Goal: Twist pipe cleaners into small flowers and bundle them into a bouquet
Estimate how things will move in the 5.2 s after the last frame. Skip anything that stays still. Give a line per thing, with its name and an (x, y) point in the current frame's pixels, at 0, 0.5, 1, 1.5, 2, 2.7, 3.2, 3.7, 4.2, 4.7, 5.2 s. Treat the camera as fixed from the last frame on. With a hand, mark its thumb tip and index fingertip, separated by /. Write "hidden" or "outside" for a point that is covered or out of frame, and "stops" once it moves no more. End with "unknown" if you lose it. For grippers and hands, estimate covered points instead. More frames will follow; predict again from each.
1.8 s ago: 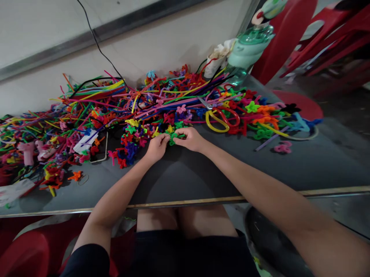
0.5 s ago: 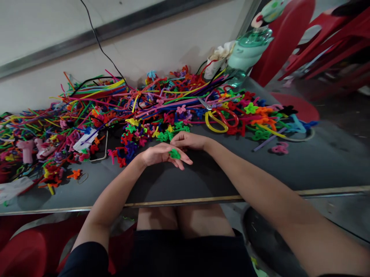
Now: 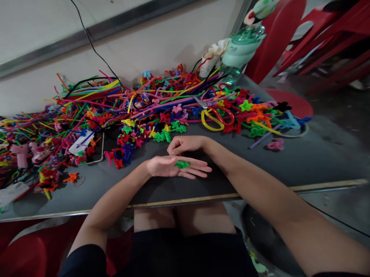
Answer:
green pipe cleaner flower: (182, 164) (169, 135) (161, 130) (167, 133) (166, 133) (166, 134) (164, 133) (164, 134) stops
left hand: (179, 160)/(208, 169) (161, 129)/(180, 132) (162, 130)/(162, 129) (166, 135)/(167, 130) (165, 135)/(164, 132) (163, 133)/(164, 131) (161, 132)/(161, 130) (162, 133)/(162, 135) (161, 134)/(161, 135) (164, 135)/(163, 137) (163, 135)/(162, 138)
right hand: (171, 156)/(178, 160) (168, 131)/(171, 135) (166, 130)/(166, 129) (167, 130)/(166, 129) (165, 132)/(166, 131) (165, 134)/(165, 135) (166, 131)/(164, 131) (167, 137)/(167, 139) (167, 136)/(164, 136) (167, 137)/(170, 140) (165, 138)/(170, 141)

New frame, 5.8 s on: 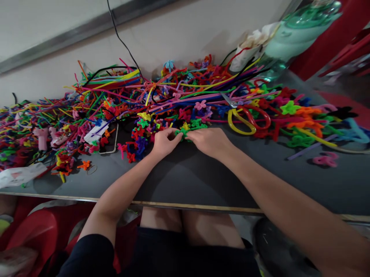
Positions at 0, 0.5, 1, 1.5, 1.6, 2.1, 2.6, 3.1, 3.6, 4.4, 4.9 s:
green pipe cleaner flower: (183, 134) (184, 134) (185, 133) (183, 133) (183, 133) (183, 133) (184, 134) (182, 132) (183, 138) (182, 142) (182, 131)
left hand: (182, 134)/(181, 135) (183, 134)/(181, 135) (183, 132)/(182, 134) (186, 135)/(184, 131) (185, 133)/(182, 132) (183, 132)/(181, 136) (183, 132)/(180, 138) (181, 129)/(179, 129) (185, 136)/(183, 139) (184, 140)/(180, 144) (182, 130)/(180, 134)
right hand: (186, 136)/(190, 141) (187, 137)/(191, 141) (190, 133)/(187, 131) (188, 134)/(185, 133) (188, 133)/(185, 132) (187, 134)/(184, 134) (187, 134)/(187, 136) (184, 139)/(185, 139) (188, 134)/(182, 135) (184, 140)/(184, 142) (185, 135)/(184, 136)

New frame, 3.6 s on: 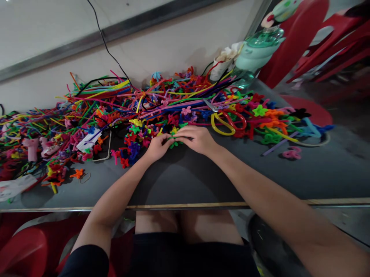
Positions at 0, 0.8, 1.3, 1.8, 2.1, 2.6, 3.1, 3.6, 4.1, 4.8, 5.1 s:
green pipe cleaner flower: (173, 142) (173, 145) (171, 135) (171, 137) (172, 135) (172, 136) (172, 136) (172, 134) (172, 136) (173, 136) (172, 133)
left hand: (175, 140)/(174, 143) (174, 144)/(171, 147) (172, 135)/(170, 138) (171, 137)/(171, 143) (173, 136)/(173, 139) (173, 134)/(174, 137) (174, 134)/(174, 139) (172, 134)/(169, 135) (175, 137)/(172, 141) (176, 137)/(173, 140) (171, 134)/(169, 133)

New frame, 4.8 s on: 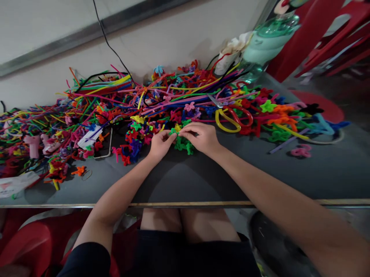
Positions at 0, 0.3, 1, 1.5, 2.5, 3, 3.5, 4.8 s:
left hand: (178, 133)/(175, 137) (174, 131)/(171, 130) (174, 132)/(175, 130) (171, 130)/(171, 132) (173, 129)/(170, 134) (175, 130)/(172, 137) (175, 131)/(173, 133) (177, 134)/(175, 135)
right hand: (179, 133)/(179, 135) (175, 135)/(178, 136) (177, 133)/(176, 135) (176, 134)/(180, 139) (177, 134)/(173, 129) (178, 132)/(176, 133) (178, 133)/(177, 133) (175, 139)/(177, 137)

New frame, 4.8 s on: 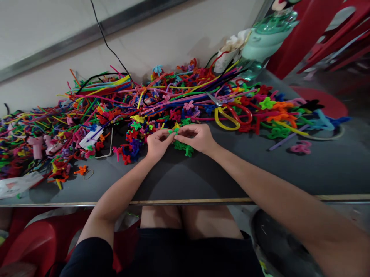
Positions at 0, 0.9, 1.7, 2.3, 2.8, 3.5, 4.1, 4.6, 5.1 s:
right hand: (174, 138)/(177, 136) (177, 131)/(177, 134) (176, 137)/(176, 137) (174, 138)/(173, 134) (177, 129)/(176, 128) (178, 136)/(173, 135) (178, 132)/(174, 129) (177, 131)/(174, 129) (174, 132)/(172, 131)

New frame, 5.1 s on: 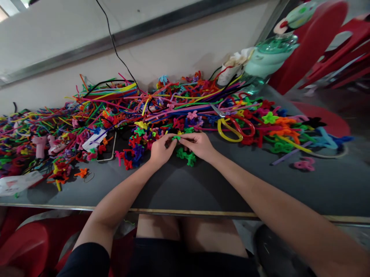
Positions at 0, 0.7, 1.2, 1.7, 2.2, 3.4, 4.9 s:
left hand: (176, 140)/(176, 136) (177, 137)/(177, 135) (179, 141)/(178, 140) (176, 143)/(179, 141) (175, 141)/(176, 139) (178, 141)/(178, 138) (179, 145)/(180, 144)
right hand: (178, 140)/(175, 139) (178, 142)/(178, 144) (178, 145)/(179, 145) (178, 144)/(179, 144) (178, 145)/(176, 131) (178, 141)/(179, 141) (182, 146)/(181, 145)

